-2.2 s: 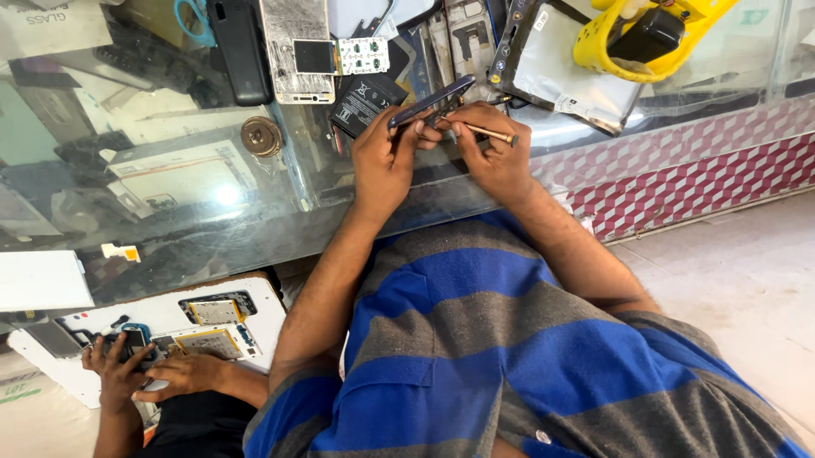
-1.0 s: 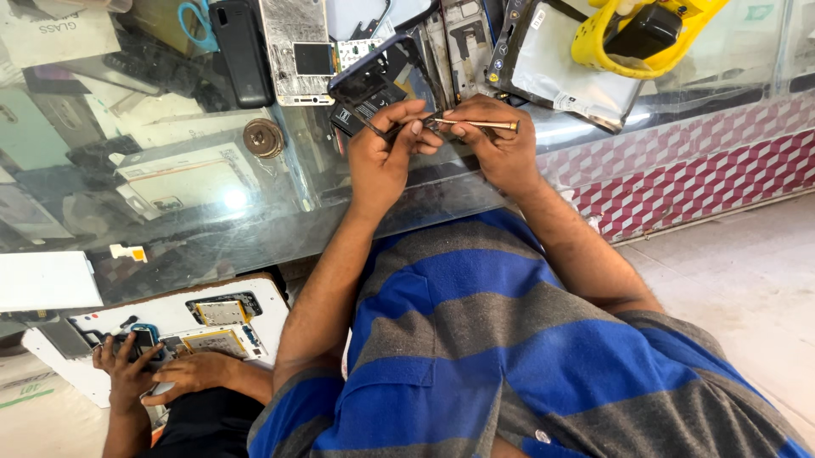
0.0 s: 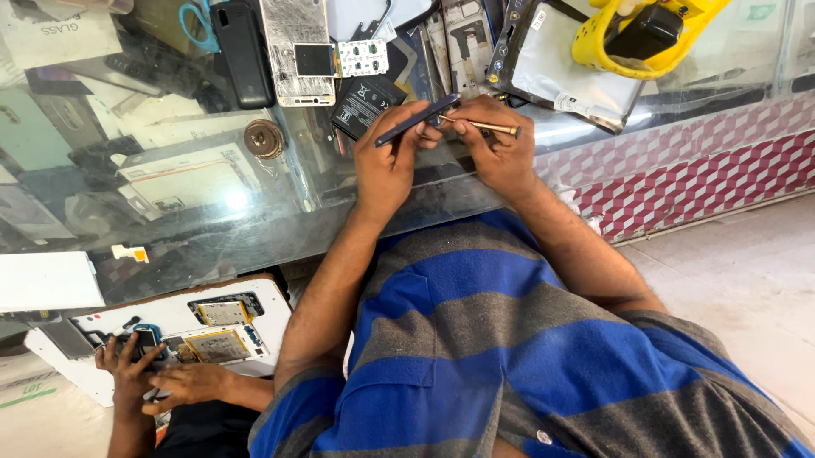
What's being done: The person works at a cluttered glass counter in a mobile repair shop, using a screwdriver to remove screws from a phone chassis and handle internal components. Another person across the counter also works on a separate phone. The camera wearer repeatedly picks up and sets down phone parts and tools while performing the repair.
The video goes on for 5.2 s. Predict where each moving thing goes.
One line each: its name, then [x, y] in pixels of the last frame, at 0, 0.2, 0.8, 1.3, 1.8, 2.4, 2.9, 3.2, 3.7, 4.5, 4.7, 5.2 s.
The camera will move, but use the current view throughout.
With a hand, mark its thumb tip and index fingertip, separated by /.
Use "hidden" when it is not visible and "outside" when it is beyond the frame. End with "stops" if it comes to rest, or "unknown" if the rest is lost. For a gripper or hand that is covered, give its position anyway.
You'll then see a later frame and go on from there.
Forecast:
dark phone chassis frame: [416, 121] [409, 119] [391, 119] [393, 119] [390, 120] [397, 126] [398, 123] [393, 128] [397, 132] [404, 117] [407, 118] [365, 163]
gold precision screwdriver: [480, 125] [477, 126] [475, 128] [472, 130] [473, 129] [471, 132] [469, 131] [472, 131] [474, 133] [466, 129] [468, 127] [448, 153]
left hand: [419, 121]/[424, 102] [421, 123]/[427, 104] [416, 124]/[422, 102] [416, 127]/[422, 106] [414, 128]/[420, 105] [417, 127]/[426, 108] [417, 129]/[425, 109] [416, 128]/[424, 109] [416, 131]/[422, 110] [412, 130]/[417, 108] [414, 129]/[420, 110] [394, 150]/[395, 132]
right hand: [457, 121]/[452, 114] [455, 126]/[449, 120] [455, 130]/[449, 124] [451, 130]/[446, 123] [454, 131]/[446, 125] [450, 132]/[443, 125] [448, 132]/[442, 128] [454, 132]/[445, 127] [455, 131]/[447, 125] [446, 132]/[436, 128] [447, 127]/[438, 123] [428, 161]/[428, 151]

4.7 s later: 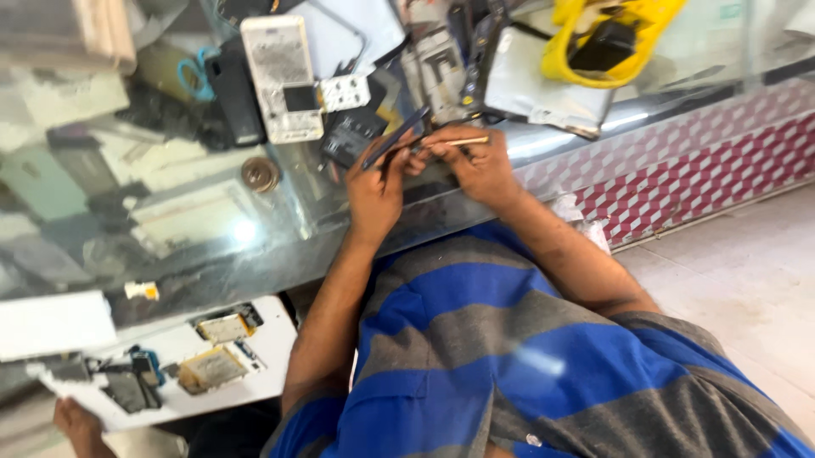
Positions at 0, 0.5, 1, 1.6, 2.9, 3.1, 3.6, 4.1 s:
dark phone chassis frame: [396, 140] [360, 184] [348, 183] [350, 193] [380, 57] [375, 68] [398, 95] [393, 72]
gold precision screwdriver: [456, 142] [437, 169] [434, 174] [429, 172] [478, 112] [459, 125] [443, 125] [444, 122]
left hand: [404, 149]/[408, 131] [387, 170]/[387, 154] [384, 181]/[384, 165] [381, 183]/[381, 168] [401, 122]/[398, 107] [397, 133]/[394, 119] [393, 131]/[392, 119] [400, 129]/[398, 115]
right hand: [436, 145]/[427, 141] [417, 178]/[417, 168] [419, 186]/[411, 176] [416, 184]/[407, 179] [446, 117]/[449, 105] [429, 133]/[433, 115] [423, 129]/[424, 117] [426, 121]/[427, 111]

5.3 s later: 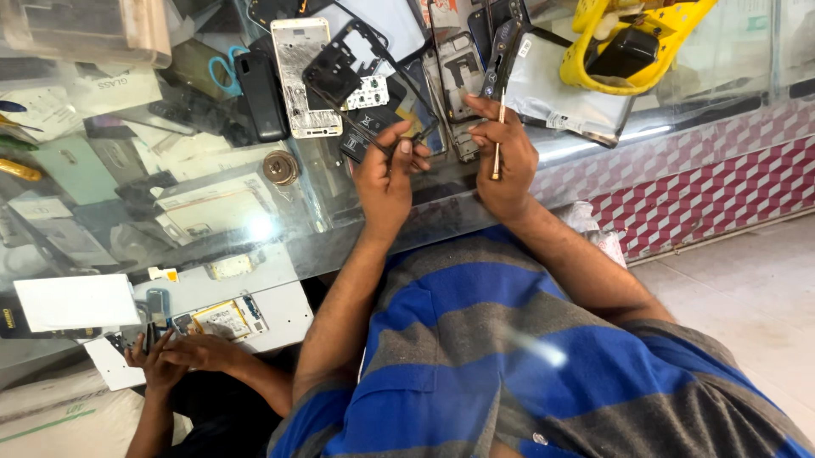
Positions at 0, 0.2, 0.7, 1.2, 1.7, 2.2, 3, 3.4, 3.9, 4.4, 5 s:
dark phone chassis frame: [371, 89] [362, 85] [372, 88] [382, 100] [415, 138] [441, 147] [446, 145] [446, 143] [438, 132] [434, 131] [457, 144]
gold precision screwdriver: [499, 135] [510, 138] [516, 160] [466, 164] [478, 161] [478, 166] [475, 167] [477, 164] [477, 156] [476, 155] [480, 169]
left hand: [406, 143]/[407, 124] [403, 142]/[404, 122] [398, 143]/[408, 124] [415, 147]/[418, 132] [415, 148]/[424, 133] [410, 160]/[423, 138] [410, 160]/[423, 137] [410, 161]/[423, 139] [420, 151]/[423, 135] stops
right hand: [476, 130]/[478, 131] [489, 129]/[487, 129] [519, 158]/[490, 119] [449, 160]/[459, 148] [456, 153]/[460, 144] [452, 154]/[459, 144] [450, 152]/[458, 146] [452, 150]/[458, 143] [455, 148]/[460, 144] [453, 149]/[459, 142] [454, 155]/[461, 145]

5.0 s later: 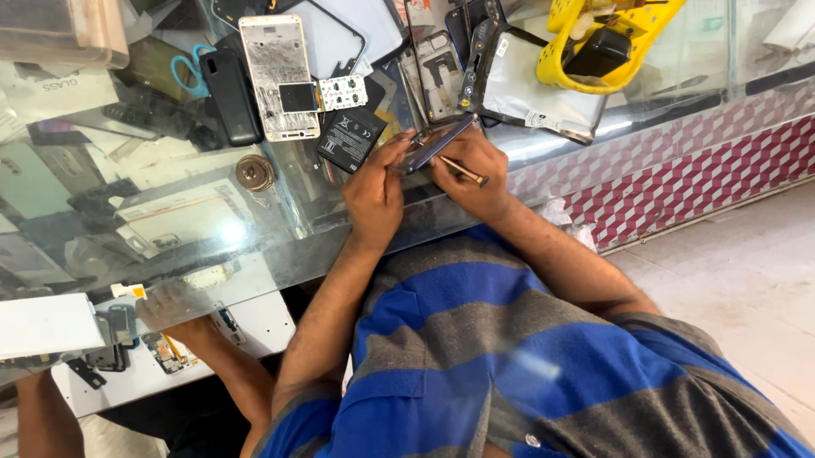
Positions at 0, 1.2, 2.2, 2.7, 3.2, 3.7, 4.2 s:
dark phone chassis frame: [436, 142] [431, 142] [374, 98] [374, 128] [360, 125] [356, 125] [371, 124]
gold precision screwdriver: [460, 168] [463, 166] [478, 140] [482, 131] [471, 152] [449, 156] [451, 153]
left hand: [395, 158]/[404, 137] [396, 161]/[404, 141] [396, 157]/[411, 134] [394, 152]/[405, 137] [386, 148]/[388, 132] [384, 156]/[392, 152] [389, 158]/[395, 156]
right hand: [433, 154]/[440, 144] [435, 151]/[442, 149] [448, 147]/[456, 130] [464, 130]/[464, 111] [467, 147]/[462, 129] [435, 157]/[434, 146] [435, 153]/[433, 145]

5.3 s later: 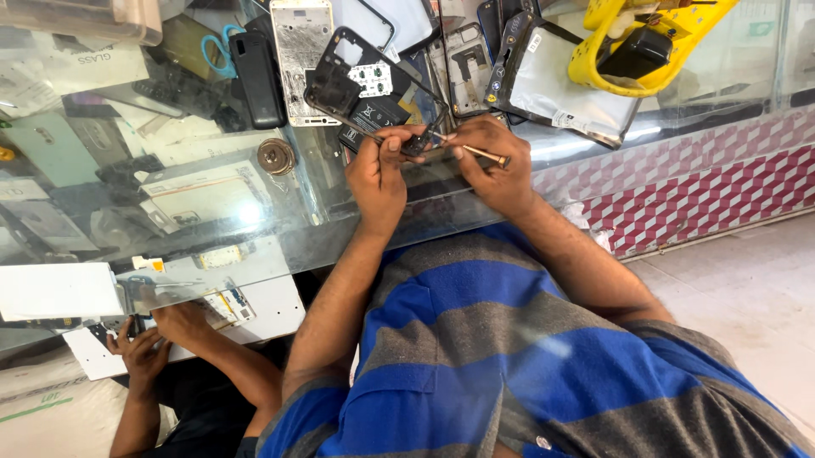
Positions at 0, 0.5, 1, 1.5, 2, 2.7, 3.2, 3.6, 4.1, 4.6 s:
dark phone chassis frame: [377, 92] [374, 82] [373, 87] [376, 88] [379, 89] [437, 122] [450, 128] [451, 128] [451, 129] [453, 134]
gold precision screwdriver: [471, 149] [466, 154] [469, 155] [468, 157] [463, 164] [492, 161] [464, 141] [464, 145] [468, 156] [478, 140]
left hand: [394, 137]/[408, 134] [391, 132]/[407, 130] [396, 133]/[410, 132] [398, 134]/[410, 135] [393, 137]/[407, 145] [405, 142]/[421, 137] [418, 141]/[418, 107] stops
right hand: [453, 150]/[451, 142] [454, 148]/[452, 142] [452, 153]/[451, 145] [453, 154]/[452, 146] [452, 160]/[450, 154] [475, 156]/[481, 144] [457, 139]/[450, 125] [458, 142]/[454, 132] [447, 144]/[447, 134] [456, 142]/[463, 124]

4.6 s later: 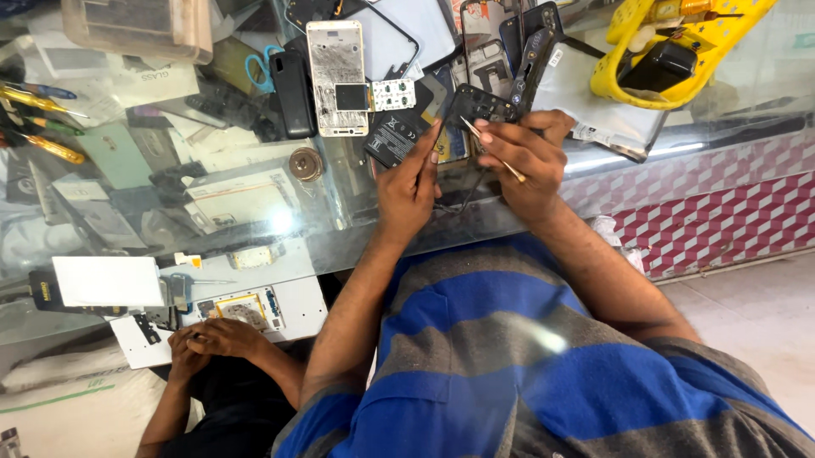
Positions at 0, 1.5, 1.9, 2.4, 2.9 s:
dark phone chassis frame: [469, 145] [455, 142] [483, 154] [462, 164] [453, 182]
gold precision screwdriver: [493, 150] [507, 143] [503, 147] [485, 173] [483, 179]
left hand: [436, 153]/[437, 121] [428, 158]/[424, 125] [461, 179]/[454, 143] [448, 166]/[443, 132] [456, 170]/[449, 143]
right hand: [471, 152]/[478, 135] [493, 138]/[496, 128] [490, 146]/[492, 135] [472, 170]/[470, 159] [471, 169]/[467, 163]

